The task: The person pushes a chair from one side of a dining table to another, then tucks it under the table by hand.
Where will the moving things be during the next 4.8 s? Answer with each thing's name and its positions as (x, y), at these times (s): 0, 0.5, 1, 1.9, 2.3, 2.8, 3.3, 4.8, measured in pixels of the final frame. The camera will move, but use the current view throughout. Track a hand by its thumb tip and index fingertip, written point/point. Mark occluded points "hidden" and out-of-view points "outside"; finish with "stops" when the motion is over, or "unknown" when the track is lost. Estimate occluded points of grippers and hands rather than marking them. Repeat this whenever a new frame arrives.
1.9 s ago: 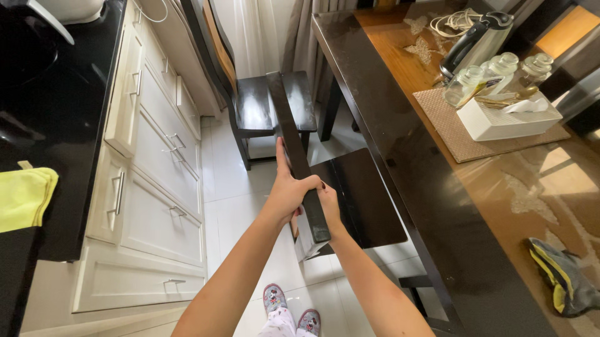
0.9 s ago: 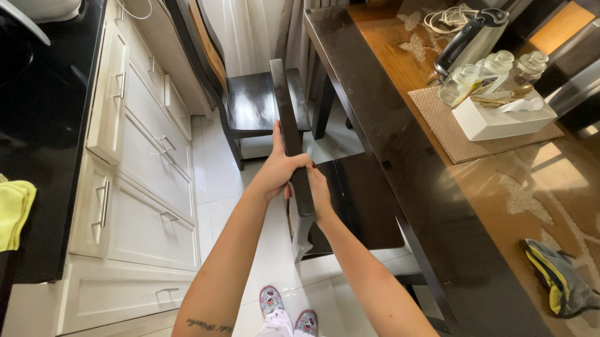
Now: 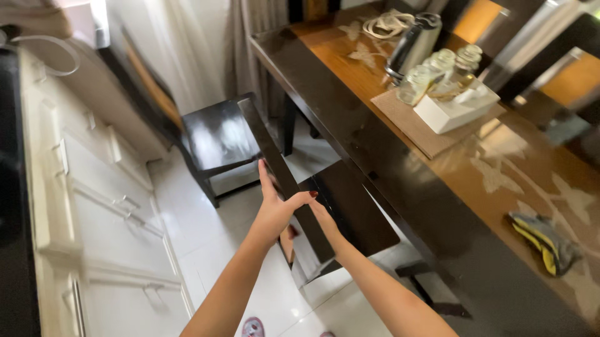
dark wooden chair with orange back slat: (314, 215) (321, 223) (326, 215) (329, 205) (313, 192) (305, 181) (333, 180) (389, 208)
left hand: (307, 196)/(257, 164) (298, 157)/(248, 122) (286, 126)/(272, 107) (296, 123)/(290, 128) (296, 124)/(295, 130) (269, 135)/(300, 148) (307, 132)/(335, 138) (364, 125)/(355, 141)
right hand: (306, 198)/(291, 206) (325, 218)/(308, 218) (328, 215)/(313, 213) (334, 223)/(326, 211) (353, 214)/(344, 205) (315, 231)/(325, 190) (357, 226)/(369, 209) (502, 308)/(512, 303)

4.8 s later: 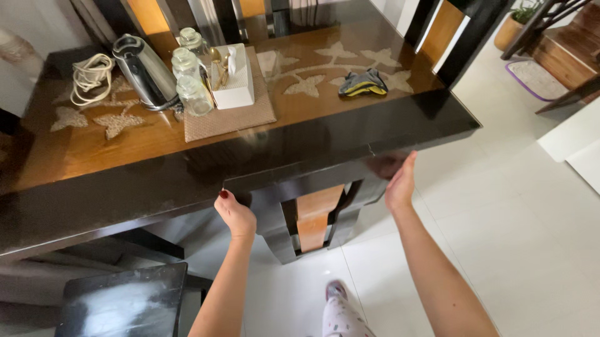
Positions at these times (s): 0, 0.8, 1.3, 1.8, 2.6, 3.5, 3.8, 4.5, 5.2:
dark wooden chair with orange back slat: (317, 201) (316, 195) (313, 191) (298, 190) (296, 181) (301, 179) (302, 181) (310, 183) (322, 197)
left hand: (222, 189)/(230, 205) (236, 191)/(249, 195) (232, 190)/(244, 195) (202, 179)/(217, 188) (202, 172)/(214, 187) (212, 170)/(224, 185) (214, 171)/(227, 183) (220, 170)/(229, 186) (243, 198)/(234, 188)
right hand: (416, 156)/(408, 147) (405, 141)/(394, 134) (399, 140)/(392, 131) (386, 146)/(374, 138) (383, 136)/(373, 127) (387, 131)/(378, 123) (390, 131)/(379, 122) (394, 136)/(381, 130) (400, 128)/(402, 119)

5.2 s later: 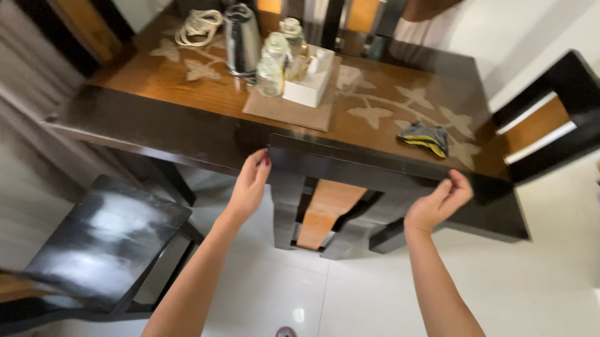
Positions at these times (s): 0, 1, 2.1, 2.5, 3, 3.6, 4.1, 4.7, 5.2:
dark wooden chair with orange back slat: (333, 199) (241, 183) stops
dark wooden chair with orange back slat: (98, 248) (98, 248) outside outside outside outside outside outside outside
left hand: (268, 164)/(266, 152) outside outside outside outside outside outside outside outside
right hand: (442, 180)/(449, 174) outside outside outside outside outside outside outside outside

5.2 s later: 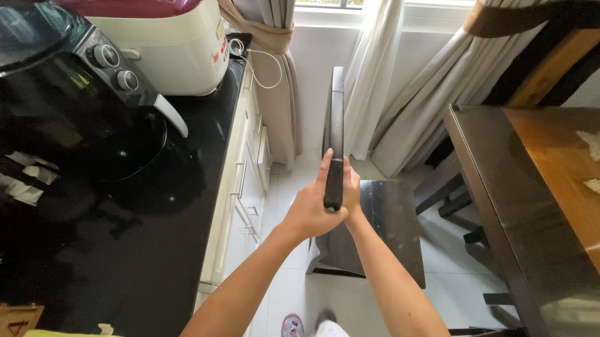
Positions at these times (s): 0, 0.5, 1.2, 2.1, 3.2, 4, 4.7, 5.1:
dark wooden chair with orange back slat: (345, 211) (366, 227) (395, 248) (414, 257) (432, 244) (472, 237) (500, 252) (498, 263)
left hand: (337, 210)/(325, 148) (362, 231)/(347, 167) (392, 250)/(384, 183) (388, 186)/(382, 165) (443, 146)/(414, 120) (495, 152)/(455, 123) (518, 166)/(502, 147) (496, 149)/(501, 155)
right hand: (348, 159)/(330, 168) (368, 175)/(346, 175) (400, 188)/(374, 187) (427, 195)/(420, 183) (420, 194)/(441, 154) (504, 231)/(514, 188) (548, 254)/(571, 229) (554, 279)/(567, 232)

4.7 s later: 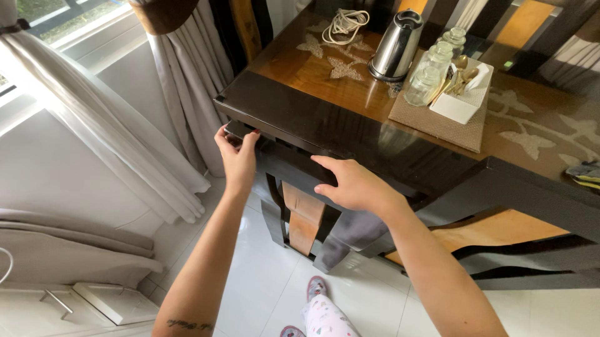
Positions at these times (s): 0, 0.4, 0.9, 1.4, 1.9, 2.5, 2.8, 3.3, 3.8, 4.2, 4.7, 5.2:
dark wooden chair with orange back slat: (305, 201) (311, 211) (314, 228) (322, 235) (321, 217) (313, 210) (314, 210) (333, 182) (347, 169) (351, 167) (356, 172) (348, 169)
left hand: (253, 132)/(232, 123) (230, 129)/(237, 130) (235, 149)/(232, 154) (249, 165)/(264, 177) (262, 143)/(271, 156) (257, 133)/(259, 149) (258, 129)/(261, 147) (277, 103)/(283, 120) (296, 91)/(297, 109) (297, 92)/(302, 109) (301, 106)/(304, 119) (304, 99)/(290, 113)
right hand: (319, 192)/(315, 157) (334, 211)/(314, 164) (366, 249)/(334, 212) (400, 254)/(382, 238) (446, 230)/(402, 226) (427, 233)/(410, 230) (434, 232)/(409, 232) (451, 189)/(429, 201) (471, 164)/(449, 175) (477, 161)/(455, 169) (474, 172)/(458, 176) (455, 167)/(441, 171)

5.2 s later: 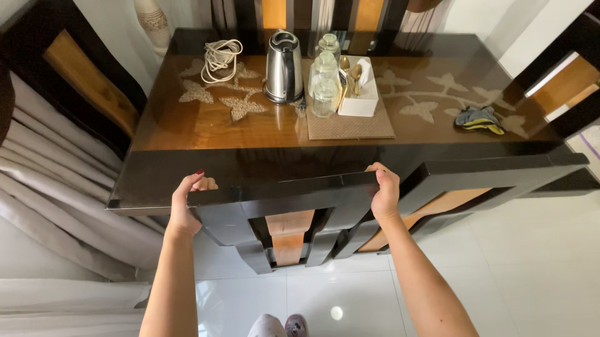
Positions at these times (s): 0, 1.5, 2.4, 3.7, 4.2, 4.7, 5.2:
dark wooden chair with orange back slat: (450, 204) (450, 204) (450, 204) (450, 204) (450, 204) (419, 190) (415, 192)
dark wooden chair with orange back slat: (289, 223) (280, 202) (270, 198) stops
left hand: (199, 171)/(191, 194) (164, 146)/(181, 163) (149, 146)/(175, 157) (260, 148)/(254, 133) (399, 151)/(393, 142) (379, 144)/(382, 158) (375, 145)/(375, 158)
right hand: (381, 170)/(369, 177) (366, 150)/(352, 161) (357, 149)/(344, 157) (472, 178)/(473, 171) (515, 167)/(540, 155) (488, 162)/(497, 149) (484, 164)/(496, 156)

